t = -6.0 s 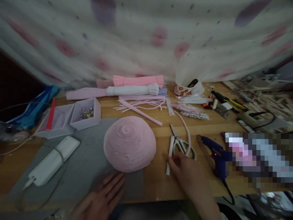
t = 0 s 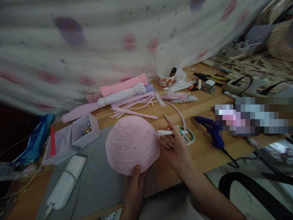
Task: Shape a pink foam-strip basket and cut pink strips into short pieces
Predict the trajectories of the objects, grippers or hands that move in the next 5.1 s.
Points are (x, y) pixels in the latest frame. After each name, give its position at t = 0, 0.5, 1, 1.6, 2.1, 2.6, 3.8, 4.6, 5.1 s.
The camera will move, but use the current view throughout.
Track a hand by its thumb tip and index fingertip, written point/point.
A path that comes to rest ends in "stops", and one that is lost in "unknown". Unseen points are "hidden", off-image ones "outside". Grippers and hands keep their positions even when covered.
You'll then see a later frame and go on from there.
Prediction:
pink foam-strip dome basket: (133, 145) (132, 145) (133, 146) (134, 145) (130, 143) (123, 142) (122, 141) stops
white pen with green band: (173, 132) (179, 150) (166, 152) (184, 151) (240, 156) (218, 147) (158, 171) (171, 136) (149, 134)
left hand: (138, 162)/(133, 150) (134, 161)/(129, 152) (137, 162)/(139, 154) (139, 163)/(135, 157) (131, 162)/(121, 153) (114, 163)/(106, 153) (118, 169)/(107, 158) (111, 170)/(101, 163) (114, 170)/(101, 161)
right hand: (171, 119)/(171, 134) (155, 139)/(160, 133) (146, 142)/(150, 141) (158, 142)/(173, 140) (197, 133)/(215, 133) (193, 127)/(190, 142) (150, 160)/(145, 157) (169, 132)/(164, 125) (162, 143)/(163, 143)

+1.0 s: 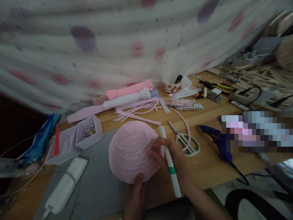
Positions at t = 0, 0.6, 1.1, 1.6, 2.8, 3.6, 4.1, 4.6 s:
pink foam-strip dome basket: (135, 152) (136, 151) (132, 148) (125, 146) stops
white pen with green band: (170, 162) (190, 163) (253, 175) (226, 161) (162, 181) (175, 144) (153, 141) (153, 141)
left hand: (139, 169)/(140, 161) (141, 171)/(136, 164) (132, 168)/(122, 158) (115, 169)/(108, 157) (118, 175)/(108, 163) (112, 175)/(102, 167) (114, 176)/(103, 165) (118, 175)/(107, 165)
right hand: (150, 150)/(154, 148) (162, 150)/(178, 150) (205, 146)/(223, 146) (199, 138)/(195, 153) (153, 169)/(148, 166) (173, 140)/(167, 132) (167, 152)/(167, 151) unknown

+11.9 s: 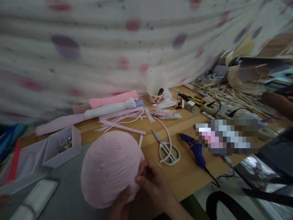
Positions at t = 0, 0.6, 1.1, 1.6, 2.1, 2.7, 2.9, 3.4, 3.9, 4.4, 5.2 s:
pink foam-strip dome basket: (113, 169) (102, 165) (97, 167) (97, 168) (96, 172) (97, 171) (98, 172) (97, 173) (98, 172) (101, 171) (107, 169)
left hand: (128, 184)/(132, 175) (104, 185)/(97, 175) (98, 197)/(90, 182) (98, 198)/(91, 182) (92, 206)/(80, 195) (93, 205)/(80, 193) (95, 206)/(83, 194) (94, 208)/(80, 201) (93, 208)/(81, 203) (97, 207)/(85, 204) (99, 203)/(88, 192)
right hand: (134, 178)/(140, 178) (126, 179)/(126, 178) (108, 195)/(111, 182) (97, 205)/(108, 182) (111, 181)/(108, 177) (112, 179)/(110, 177) (112, 180)/(110, 175) (109, 187)/(107, 182) (126, 170)/(121, 178) (131, 163)/(134, 173) (135, 166)/(138, 176)

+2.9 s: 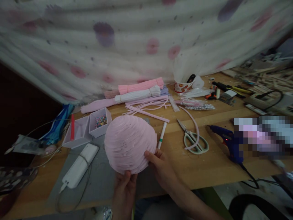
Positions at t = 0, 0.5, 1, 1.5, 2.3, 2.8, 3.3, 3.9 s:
pink foam-strip dome basket: (130, 144) (130, 145) (131, 145) (133, 144) (137, 144) (136, 143) (137, 142) (150, 137)
left hand: (129, 168)/(119, 159) (128, 170)/(117, 162) (127, 169)/(118, 164) (130, 169)/(122, 165) (131, 168)/(122, 158) (133, 167)/(125, 156) (136, 167)/(127, 159) (142, 168)/(144, 160)
right hand: (145, 151)/(141, 148) (143, 156)/(140, 152) (156, 147)/(149, 153) (159, 143)/(160, 152) (163, 146)/(165, 155) (186, 159)/(185, 168) unknown

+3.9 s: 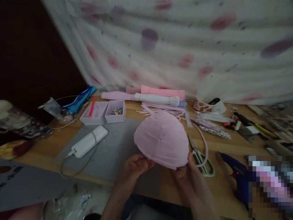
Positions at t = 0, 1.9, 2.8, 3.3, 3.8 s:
pink foam-strip dome basket: (162, 139) (166, 133) (176, 138) (173, 133) (167, 144)
left hand: (150, 163)/(150, 158) (109, 139)/(111, 148) (153, 127)/(153, 137) unknown
right hand: (187, 150)/(181, 144) (192, 147)/(198, 141) (203, 148)/(194, 139) (209, 146)/(198, 139) (213, 152)/(198, 143)

